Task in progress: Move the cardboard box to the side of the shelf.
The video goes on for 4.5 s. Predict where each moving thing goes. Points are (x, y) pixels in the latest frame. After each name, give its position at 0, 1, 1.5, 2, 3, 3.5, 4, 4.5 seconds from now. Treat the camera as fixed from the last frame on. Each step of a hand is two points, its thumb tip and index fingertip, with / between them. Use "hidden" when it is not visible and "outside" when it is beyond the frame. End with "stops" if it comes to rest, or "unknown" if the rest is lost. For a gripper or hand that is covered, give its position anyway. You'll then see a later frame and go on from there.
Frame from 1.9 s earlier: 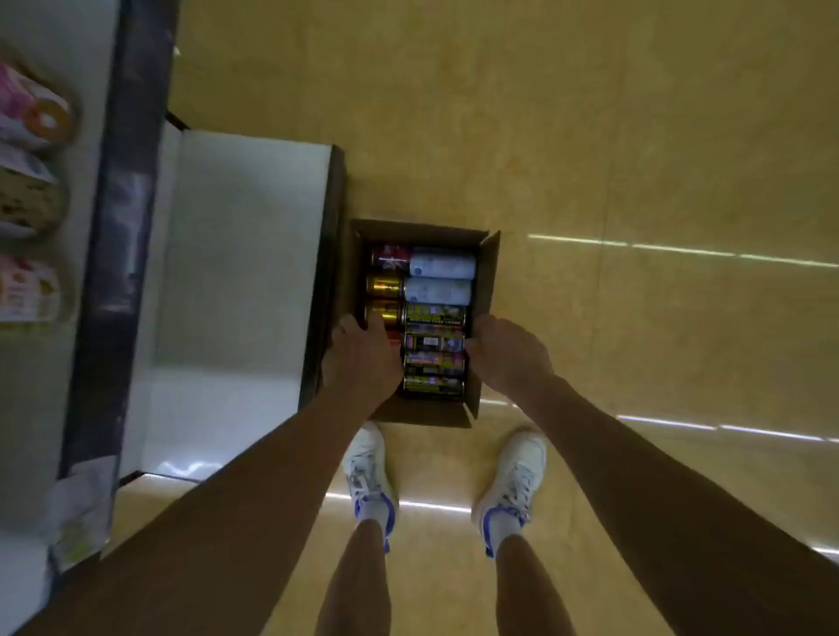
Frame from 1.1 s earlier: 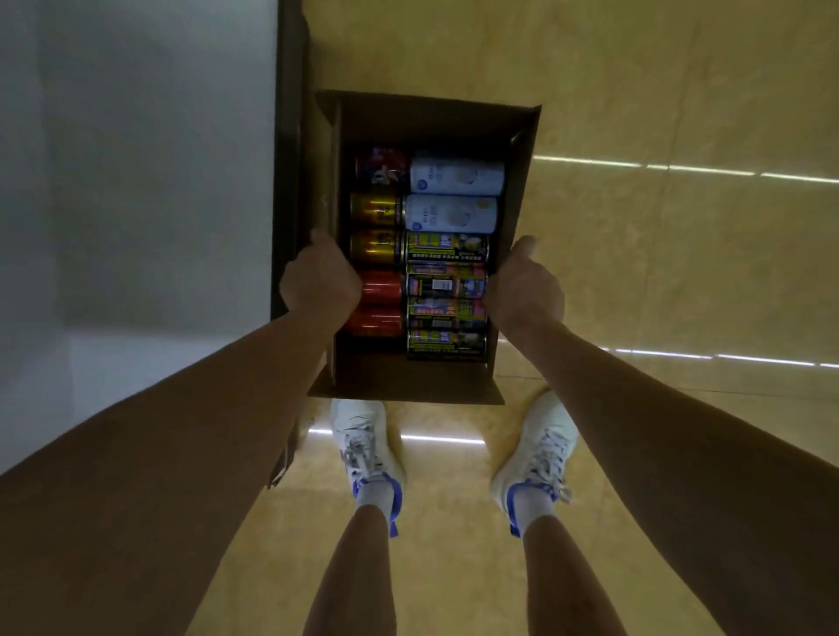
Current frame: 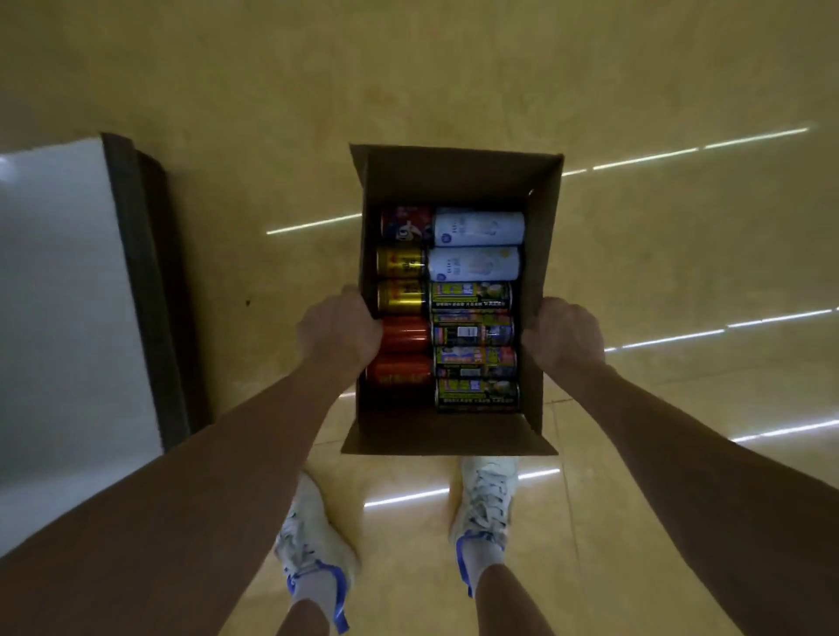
open cardboard box: (452, 302) (483, 301) (493, 299) (653, 160) outside outside outside outside
left hand: (369, 311)/(356, 306) (407, 288)/(391, 308) (412, 303)/(397, 307) (491, 156)/(467, 174) outside outside outside outside
right hand: (526, 325)/(542, 320) (553, 291)/(569, 314) (569, 297)/(578, 303) (757, 155)/(757, 175) outside outside outside outside

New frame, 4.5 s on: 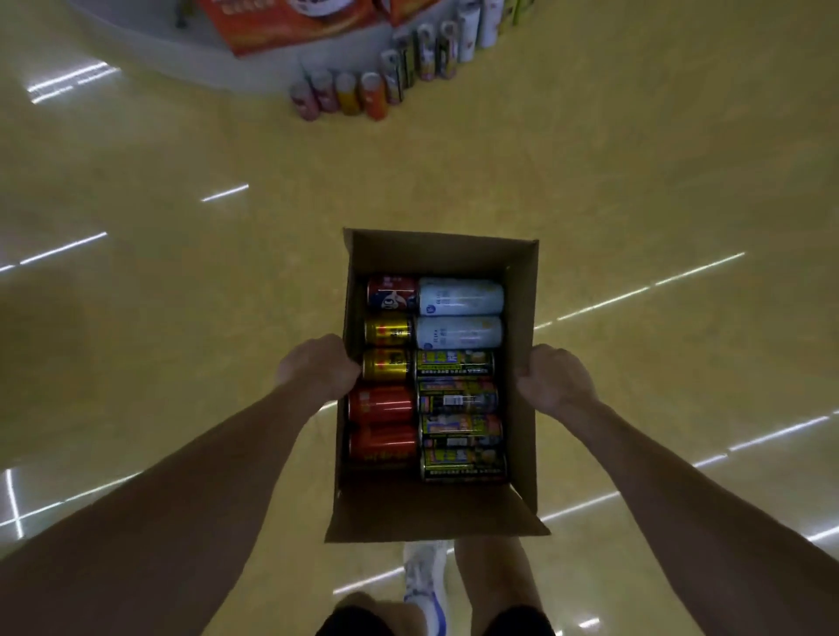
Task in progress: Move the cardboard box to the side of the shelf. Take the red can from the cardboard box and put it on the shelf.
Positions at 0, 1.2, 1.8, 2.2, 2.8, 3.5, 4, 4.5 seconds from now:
open cardboard box: (438, 386) (494, 71) (556, 61) (567, 78) stops
red milk can with cartoon face: (391, 292) (391, 292) (391, 292) (391, 292) (391, 292) (391, 292) (391, 292) (561, 66)
left hand: (350, 362)/(344, 365) (436, 17)/(429, 20) (514, 10)/(509, 10) (535, 29)/(530, 28) (534, 31)/(529, 28) (540, 49)/(540, 50) (560, 50)/(557, 39) (566, 64)/(555, 59)
right hand: (523, 366)/(533, 365) (568, 77)/(570, 93) (609, 79)/(609, 93) (608, 104)/(609, 115) (611, 95)/(617, 102) (559, 76)/(553, 83) (568, 53)/(573, 54) (565, 71)/(577, 67)

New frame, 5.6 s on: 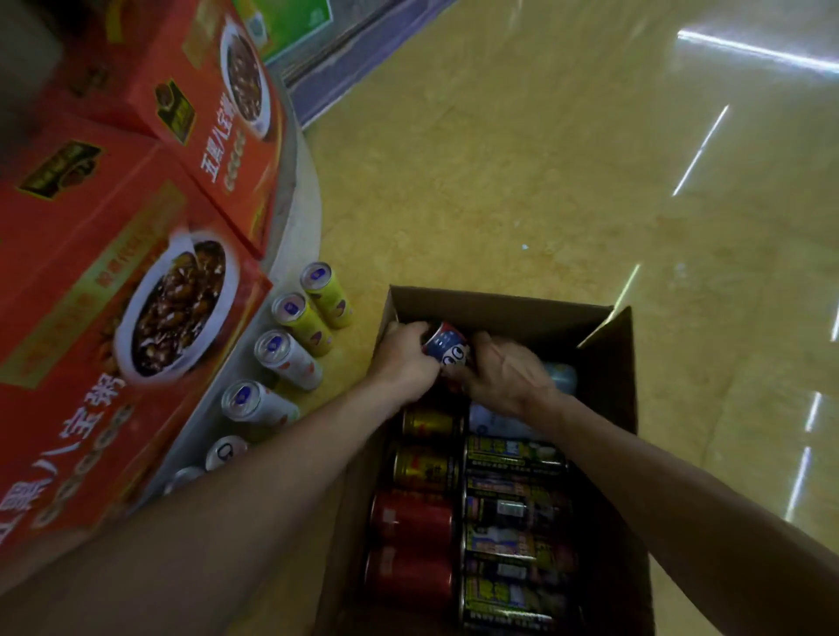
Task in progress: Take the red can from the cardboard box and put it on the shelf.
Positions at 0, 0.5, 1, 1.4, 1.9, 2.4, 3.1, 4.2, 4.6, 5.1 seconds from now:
red milk can with cartoon face: (446, 349) (460, 336) (431, 321) (435, 319) hidden hidden hidden hidden hidden hidden
left hand: (443, 363)/(438, 335) (460, 336)/(446, 308) (462, 324)/(429, 304) (438, 338)/(444, 300) unknown
right hand: (444, 363)/(473, 348) (452, 372)/(451, 354) (429, 348)/(456, 321) (417, 361)/(427, 342) unknown

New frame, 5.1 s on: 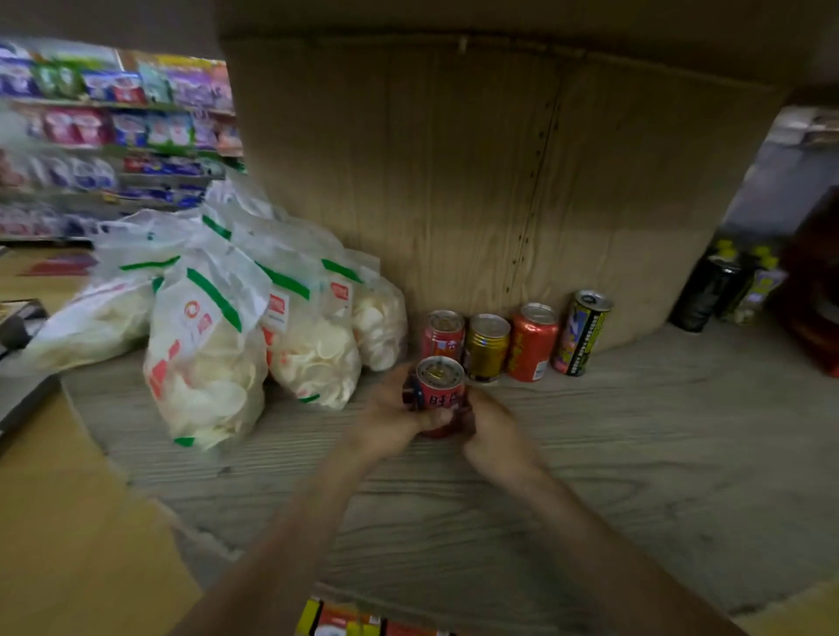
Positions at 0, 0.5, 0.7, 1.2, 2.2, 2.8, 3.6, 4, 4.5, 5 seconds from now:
red milk can with cartoon face: (440, 392) (436, 394) (436, 393) (436, 391) (435, 392) (435, 391) (437, 389) (445, 377) (448, 368) (448, 367)
left hand: (450, 420)/(439, 372) (448, 416)/(430, 365) (446, 415)/(428, 367) (449, 412)/(427, 368) (449, 412)/(429, 371) (449, 413)/(430, 373) (451, 409)/(437, 376) (453, 396)/(438, 361) (464, 385)/(443, 335) (459, 391)/(443, 338)
right hand: (456, 432)/(447, 393) (457, 340)/(444, 321) (450, 338)/(450, 328) (440, 333)/(435, 314) (445, 338)/(442, 319) (434, 338)/(439, 326) (470, 336)/(464, 335) (446, 413)/(458, 380) (442, 401)/(454, 361) (437, 402)/(457, 361)

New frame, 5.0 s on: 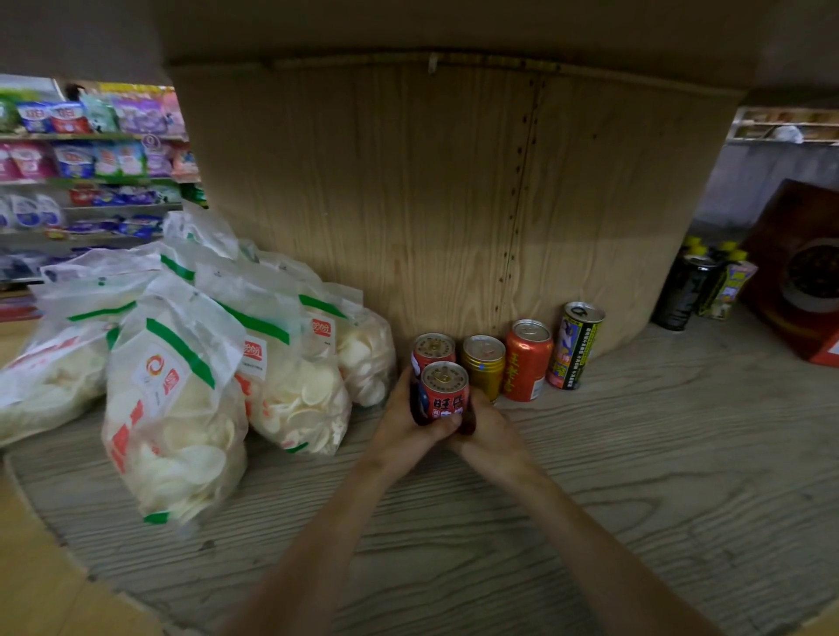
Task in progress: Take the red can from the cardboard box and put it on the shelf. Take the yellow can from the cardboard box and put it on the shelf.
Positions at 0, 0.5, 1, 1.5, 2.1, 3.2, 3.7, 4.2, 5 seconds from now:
left hand: (458, 422)/(435, 367) (461, 417)/(434, 364) (454, 425)/(425, 369) (437, 452)/(405, 402) outside/(650, 536) outside outside outside outside
right hand: (435, 435)/(451, 388) (432, 431)/(450, 391) (431, 432)/(450, 396) (450, 447)/(460, 410) (740, 618)/(690, 530) outside outside outside outside

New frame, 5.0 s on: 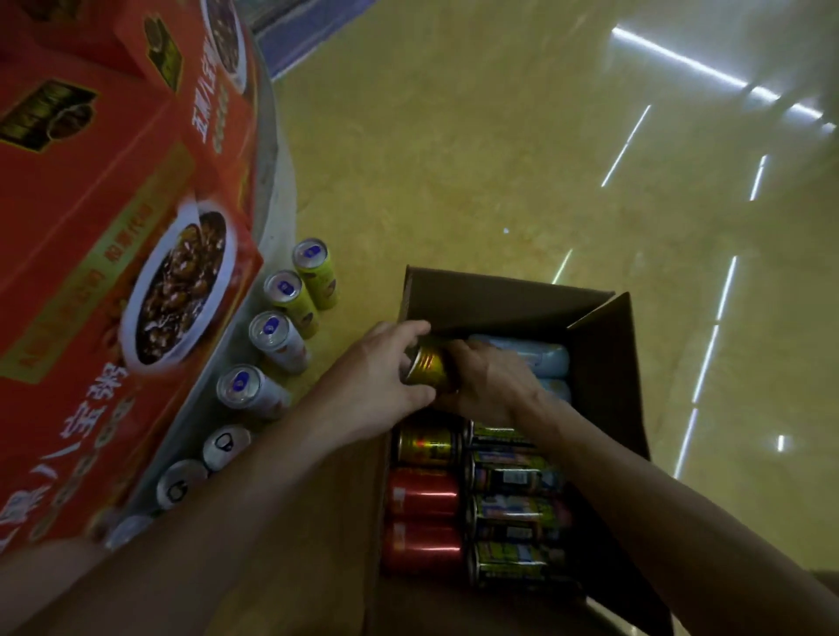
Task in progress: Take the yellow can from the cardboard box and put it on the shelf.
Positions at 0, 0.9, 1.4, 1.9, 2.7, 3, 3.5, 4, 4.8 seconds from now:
golden yellow can: (430, 366) (460, 325) (470, 308) (455, 311) hidden hidden hidden hidden hidden
left hand: (437, 386)/(432, 313) (507, 323)/(476, 307) (481, 318)/(465, 281) (467, 316)/(453, 290) unknown
right hand: (430, 395)/(441, 344) (434, 380)/(479, 289) (462, 325)/(461, 286) (446, 349)/(462, 308) unknown

